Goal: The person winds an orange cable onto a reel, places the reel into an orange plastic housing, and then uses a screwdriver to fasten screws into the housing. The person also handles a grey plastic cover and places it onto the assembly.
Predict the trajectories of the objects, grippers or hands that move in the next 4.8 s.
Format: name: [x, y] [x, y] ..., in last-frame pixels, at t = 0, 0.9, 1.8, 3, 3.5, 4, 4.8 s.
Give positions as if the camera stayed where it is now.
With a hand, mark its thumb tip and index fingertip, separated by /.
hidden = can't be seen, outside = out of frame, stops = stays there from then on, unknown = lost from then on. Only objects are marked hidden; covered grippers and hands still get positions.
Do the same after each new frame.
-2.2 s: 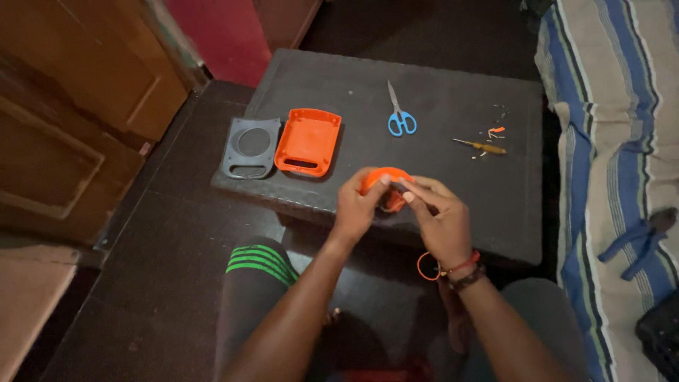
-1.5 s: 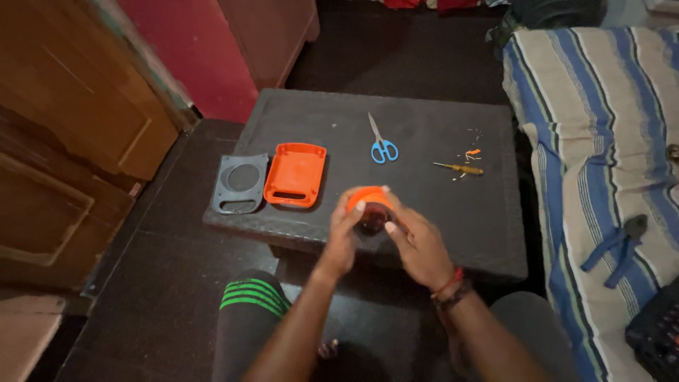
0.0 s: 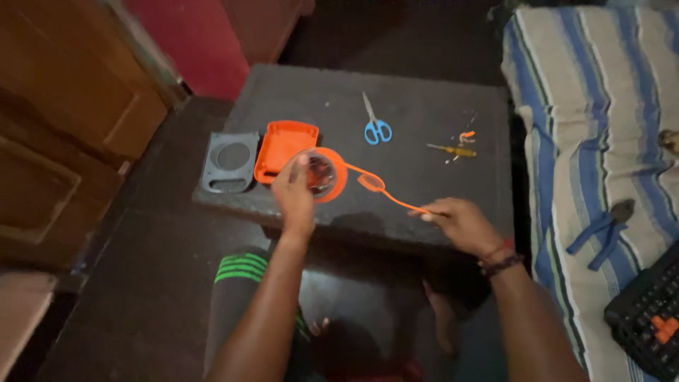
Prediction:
orange cable reel with cord and plug: [321, 175] [368, 211] [352, 188] [370, 194] [373, 199] [361, 186] [366, 192]
left hand: [300, 157]/[311, 152] [372, 203]/[381, 195] [324, 182]/[334, 169] [365, 187]/[364, 183] [355, 183]/[377, 186] [336, 171]/[355, 174] [351, 172]/[367, 176]
right hand: [421, 213]/[413, 206] [396, 203]/[395, 168] [356, 218]/[353, 195] [384, 208]/[383, 180] [387, 198]/[383, 173] [375, 205]/[373, 178] [387, 203]/[381, 176]

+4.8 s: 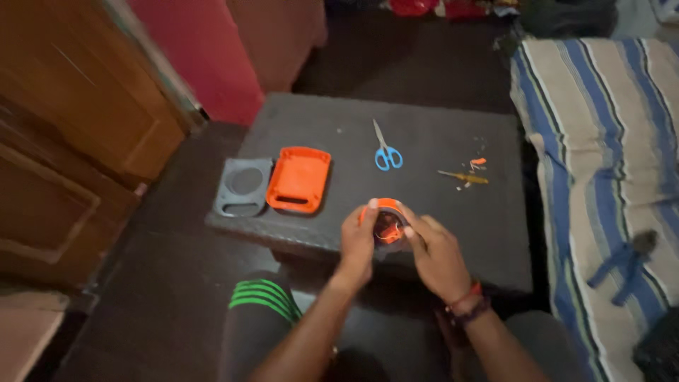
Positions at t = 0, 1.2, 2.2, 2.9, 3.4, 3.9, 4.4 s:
orange cable reel with cord and plug: [386, 222] [391, 220] [420, 189] [406, 200] [407, 210] [385, 214] [384, 210]
orange plastic housing: [299, 179] [299, 179] [296, 167] [370, 209] [376, 203] [374, 213] [377, 207]
left hand: [371, 201]/[386, 205] [363, 215]/[389, 210] [317, 207]/[306, 196] [343, 211]/[318, 213] [349, 205]/[335, 194] [345, 203]/[349, 180] [381, 219]/[367, 185]
right hand: [407, 233]/[401, 206] [398, 229]/[402, 199] [437, 198]/[428, 199] [414, 212]/[421, 179] [416, 212]/[414, 202] [402, 224]/[390, 208] [390, 236]/[381, 223]

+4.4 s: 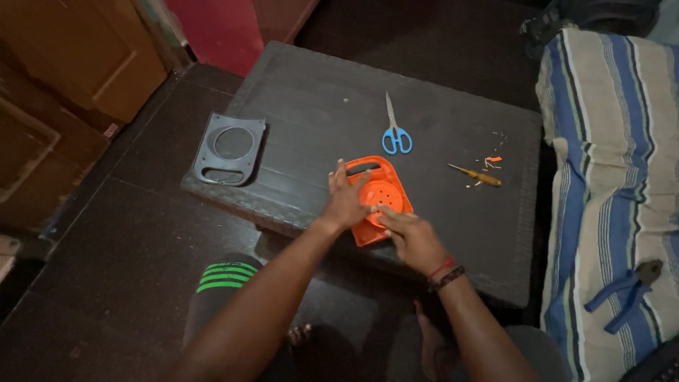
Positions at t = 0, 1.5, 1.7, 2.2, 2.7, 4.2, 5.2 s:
orange cable reel with cord and plug: [382, 202] [391, 210] [391, 204] [385, 209] [394, 216] [394, 216] [403, 211]
orange plastic housing: [377, 199] [379, 203] [379, 203] [379, 203] [379, 203] [369, 203] [404, 166]
grey plastic cover: [230, 149] [237, 151] [241, 144] [259, 150] [395, 196] [402, 205] [401, 207]
left hand: [377, 210]/[367, 170] [288, 193]/[265, 169] [279, 185]/[267, 175] [270, 153]/[277, 130] [382, 194]/[399, 169] [371, 201]/[373, 189] [384, 211]/[371, 181]
right hand: [386, 233]/[378, 217] [402, 199]/[397, 188] [401, 204]/[387, 186] [406, 201]/[399, 185] [400, 222]/[408, 202] [426, 207]/[436, 197] [421, 210]/[432, 208]

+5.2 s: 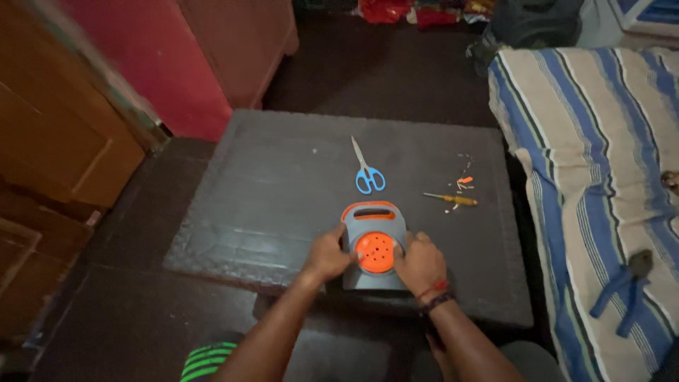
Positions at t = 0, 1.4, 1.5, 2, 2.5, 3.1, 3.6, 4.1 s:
orange cable reel with cord and plug: [376, 253] [378, 248] [378, 248] [377, 248] [379, 250] [378, 249] [380, 251] [392, 233]
orange plastic housing: [369, 207] [372, 215] [372, 214] [370, 211] [375, 211] [374, 212] [379, 213] [388, 192]
grey plastic cover: [376, 247] [378, 243] [378, 243] [378, 243] [379, 245] [377, 244] [380, 245] [391, 228]
left hand: [361, 254]/[344, 226] [361, 254]/[343, 224] [362, 254]/[347, 226] [359, 243]/[344, 219] [356, 244]/[340, 221] [361, 248]/[346, 227] [363, 248]/[356, 237] [362, 225]/[374, 224]
right hand: [396, 246]/[407, 242] [398, 241]/[408, 224] [399, 244]/[408, 227] [407, 244]/[404, 240] [400, 239]/[409, 225] [400, 244]/[405, 228] [401, 247]/[405, 247] [422, 222]/[403, 229]

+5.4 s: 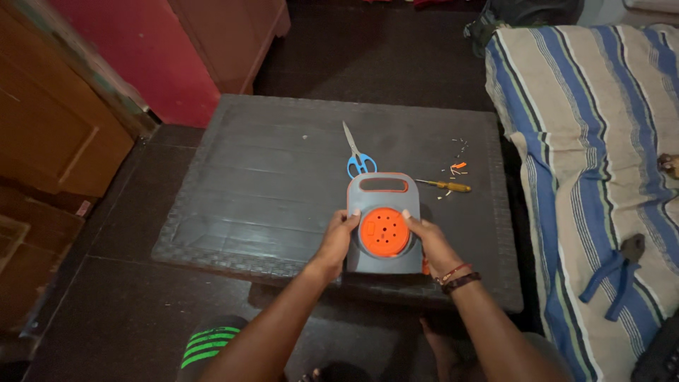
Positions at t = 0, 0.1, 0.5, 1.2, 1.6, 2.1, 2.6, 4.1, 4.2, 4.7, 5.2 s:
orange cable reel with cord and plug: [384, 232] [384, 235] [388, 235] [387, 233] [387, 230] [378, 231] [397, 214] [393, 230] [393, 230] [388, 237] [389, 236]
orange plastic housing: [383, 178] [383, 179] [382, 187] [382, 188] [383, 186] [376, 189] [398, 252] [398, 186] [399, 185] [389, 188] [389, 187]
grey plastic cover: [384, 224] [384, 226] [386, 228] [385, 227] [386, 225] [379, 226] [397, 212] [395, 227] [396, 226] [388, 230] [389, 229]
left hand: [357, 211]/[361, 214] [356, 210]/[361, 212] [357, 213]/[366, 217] [355, 212]/[369, 213] [362, 213]/[369, 210] [344, 211]/[353, 215] [383, 231]/[375, 217] [371, 226]/[363, 215] [371, 227]/[361, 215] [365, 211]/[373, 214] [363, 210]/[371, 210]
right hand: [407, 213]/[393, 219] [404, 216]/[394, 219] [400, 222]/[395, 225] [395, 229]/[394, 224] [396, 228]/[395, 223] [405, 217]/[390, 220] [421, 214]/[408, 210] [421, 211]/[406, 214] [420, 210]/[405, 216] [415, 214]/[399, 217] [414, 209]/[400, 214]

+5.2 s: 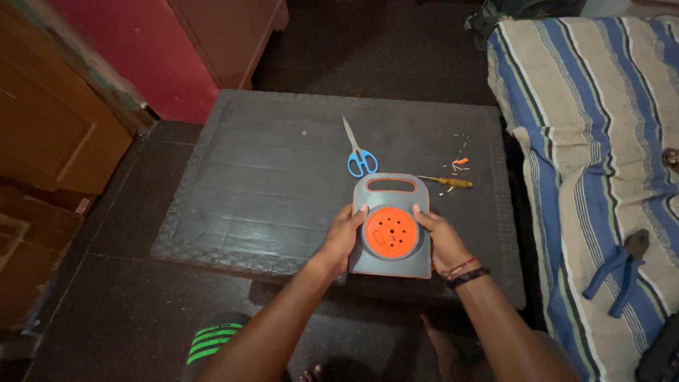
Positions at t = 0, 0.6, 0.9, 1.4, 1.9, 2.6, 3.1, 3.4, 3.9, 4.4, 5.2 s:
orange plastic housing: [390, 183] [414, 228] [405, 240] [412, 254] [433, 246] stops
yellow-handled screwdriver: [449, 181] [449, 181] [449, 181] [449, 181] [449, 181] [498, 162] [489, 162] [501, 165] [476, 187] [408, 245] [392, 206]
small screw: hidden hidden hidden hidden hidden hidden hidden [450, 166] [420, 199] [383, 241] [377, 215]
left hand: [364, 206]/[372, 206] [351, 204]/[371, 225] [356, 249]/[356, 243] [344, 258]/[340, 247] [394, 230]/[387, 210] [419, 196]/[414, 185] [460, 165]/[460, 159] [445, 161]/[447, 162] [383, 222]/[384, 227] [383, 241]/[383, 248] [377, 216]/[383, 221]
right hand: [416, 206]/[402, 210] [409, 252]/[404, 220] [397, 284]/[386, 249] [399, 273]/[402, 245] [494, 195]/[499, 181] [502, 174]/[505, 170] [495, 174]/[499, 173] [507, 179]/[502, 174] [456, 194]/[454, 213] [398, 244]/[389, 236] [385, 215]/[384, 211]

